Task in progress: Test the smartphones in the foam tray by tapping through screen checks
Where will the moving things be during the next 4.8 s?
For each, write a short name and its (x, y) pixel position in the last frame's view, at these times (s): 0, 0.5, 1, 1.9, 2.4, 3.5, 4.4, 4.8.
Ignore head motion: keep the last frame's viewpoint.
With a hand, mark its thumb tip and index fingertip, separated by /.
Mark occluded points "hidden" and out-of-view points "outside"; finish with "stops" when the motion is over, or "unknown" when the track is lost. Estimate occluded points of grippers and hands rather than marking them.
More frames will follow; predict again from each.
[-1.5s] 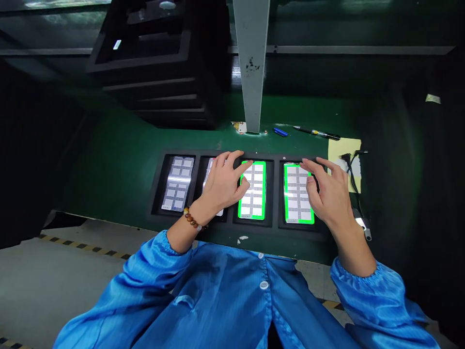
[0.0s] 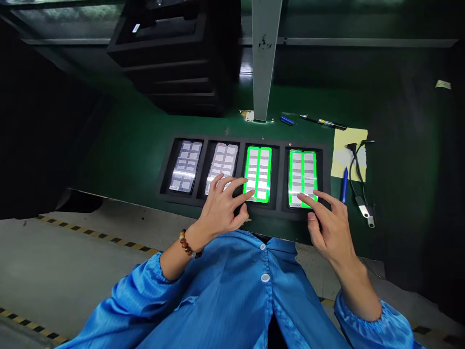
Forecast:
left hand: (243, 204)/(254, 195) (257, 203)/(269, 192) (237, 195)/(247, 183) (244, 187)/(251, 174) (248, 183)/(256, 170) (261, 172)/(265, 159) (181, 170)/(182, 158) (185, 166)/(188, 153)
right hand: (310, 215)/(298, 196) (328, 212)/(316, 195) (306, 208)/(294, 187) (300, 193)/(290, 176) (312, 189)/(303, 173) (315, 175)/(308, 158) (260, 171)/(251, 156) (229, 164)/(221, 151)

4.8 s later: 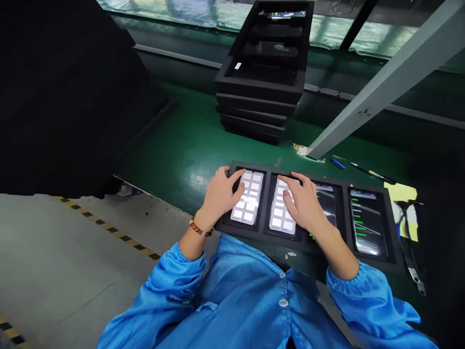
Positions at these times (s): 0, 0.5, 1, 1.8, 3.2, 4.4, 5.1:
left hand: (240, 183)/(243, 170) (234, 205)/(239, 192) (228, 228)/(233, 218) (247, 235)/(255, 225) (250, 186)/(256, 174) (243, 209)/(250, 195) (239, 232)/(248, 222)
right hand: (287, 193)/(278, 178) (283, 217)/(273, 200) (282, 246)/(269, 228) (307, 253)/(295, 233) (298, 194)/(291, 179) (293, 223)/(283, 206) (295, 246)/(283, 229)

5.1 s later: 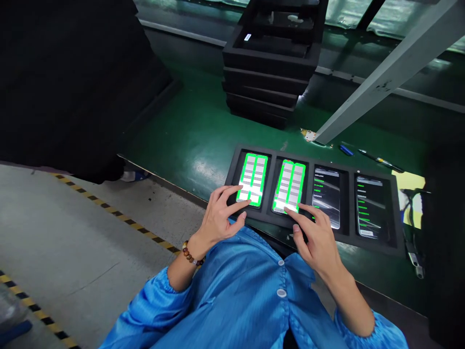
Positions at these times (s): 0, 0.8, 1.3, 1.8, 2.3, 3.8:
left hand: (242, 211)/(251, 203) (244, 199)/(253, 190) (234, 194)/(242, 186) (246, 196)/(256, 186) (238, 187)/(243, 177) (245, 172)/(248, 163)
right hand: (297, 227)/(286, 210) (304, 218)/(295, 202) (287, 212)/(275, 196) (305, 209)/(295, 194) (288, 200)/(279, 183) (294, 186)/(287, 171)

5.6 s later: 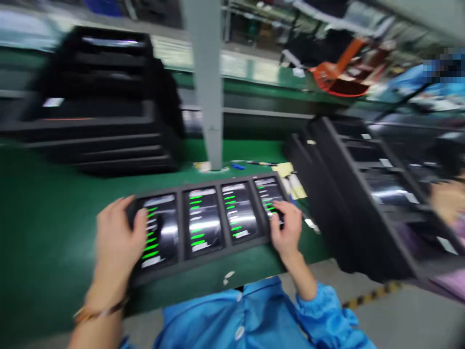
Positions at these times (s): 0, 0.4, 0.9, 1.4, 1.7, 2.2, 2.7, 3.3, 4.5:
left hand: (144, 215)/(137, 200) (130, 222)/(132, 213) (133, 220)/(131, 208) (130, 248)/(138, 242) (134, 245)/(144, 233) (182, 243)/(189, 222) (145, 254)/(151, 235) (144, 252)/(157, 234) (185, 242)/(193, 219)
right hand: (276, 218)/(274, 209) (233, 213)/(225, 202) (287, 200)/(283, 191) (289, 225)/(278, 216) (285, 222)/(276, 208) (255, 227)/(241, 215) (285, 217)/(275, 207) (273, 220)/(261, 210) (252, 231)/(238, 224)

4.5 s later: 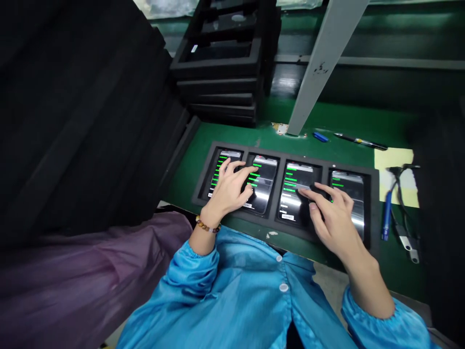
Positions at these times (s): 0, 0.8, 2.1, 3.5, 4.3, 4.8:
left hand: (248, 184)/(258, 170) (215, 179)/(221, 170) (214, 184)/(220, 175) (208, 189)/(215, 178) (213, 182)/(218, 168) (233, 183)/(224, 156)
right hand: (313, 206)/(299, 191) (332, 222)/(316, 203) (366, 221)/(353, 204) (331, 211)/(321, 190) (363, 218)/(354, 202) (326, 203)/(362, 184)

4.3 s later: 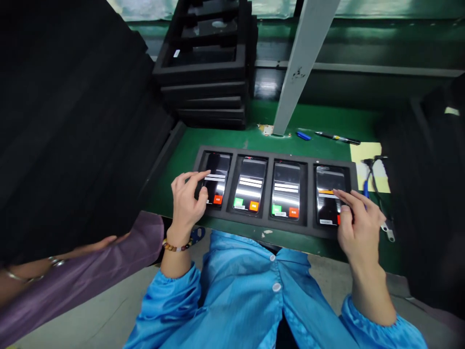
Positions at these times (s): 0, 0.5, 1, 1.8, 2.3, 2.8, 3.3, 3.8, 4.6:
black touchscreen smartphone: (286, 190) (286, 190) (286, 190) (286, 190) (291, 191) (301, 190) (291, 188) stops
black touchscreen smartphone: (332, 196) (333, 195) (347, 199) (334, 196) stops
left hand: (204, 187)/(208, 173) (224, 186)/(213, 160) (218, 180)/(210, 156) (259, 194)/(262, 161) (257, 185)/(259, 156) (250, 178)/(246, 150) (196, 195)/(199, 187) (193, 201)/(196, 189) (222, 215)/(232, 206)
right hand: (347, 207)/(337, 193) (314, 198)/(342, 177) (339, 194)/(363, 178) (273, 189)/(283, 161) (275, 182)/(285, 155) (292, 177)/(296, 153) (279, 224)/(264, 209) (335, 236)/(322, 218) (326, 224)/(315, 209)

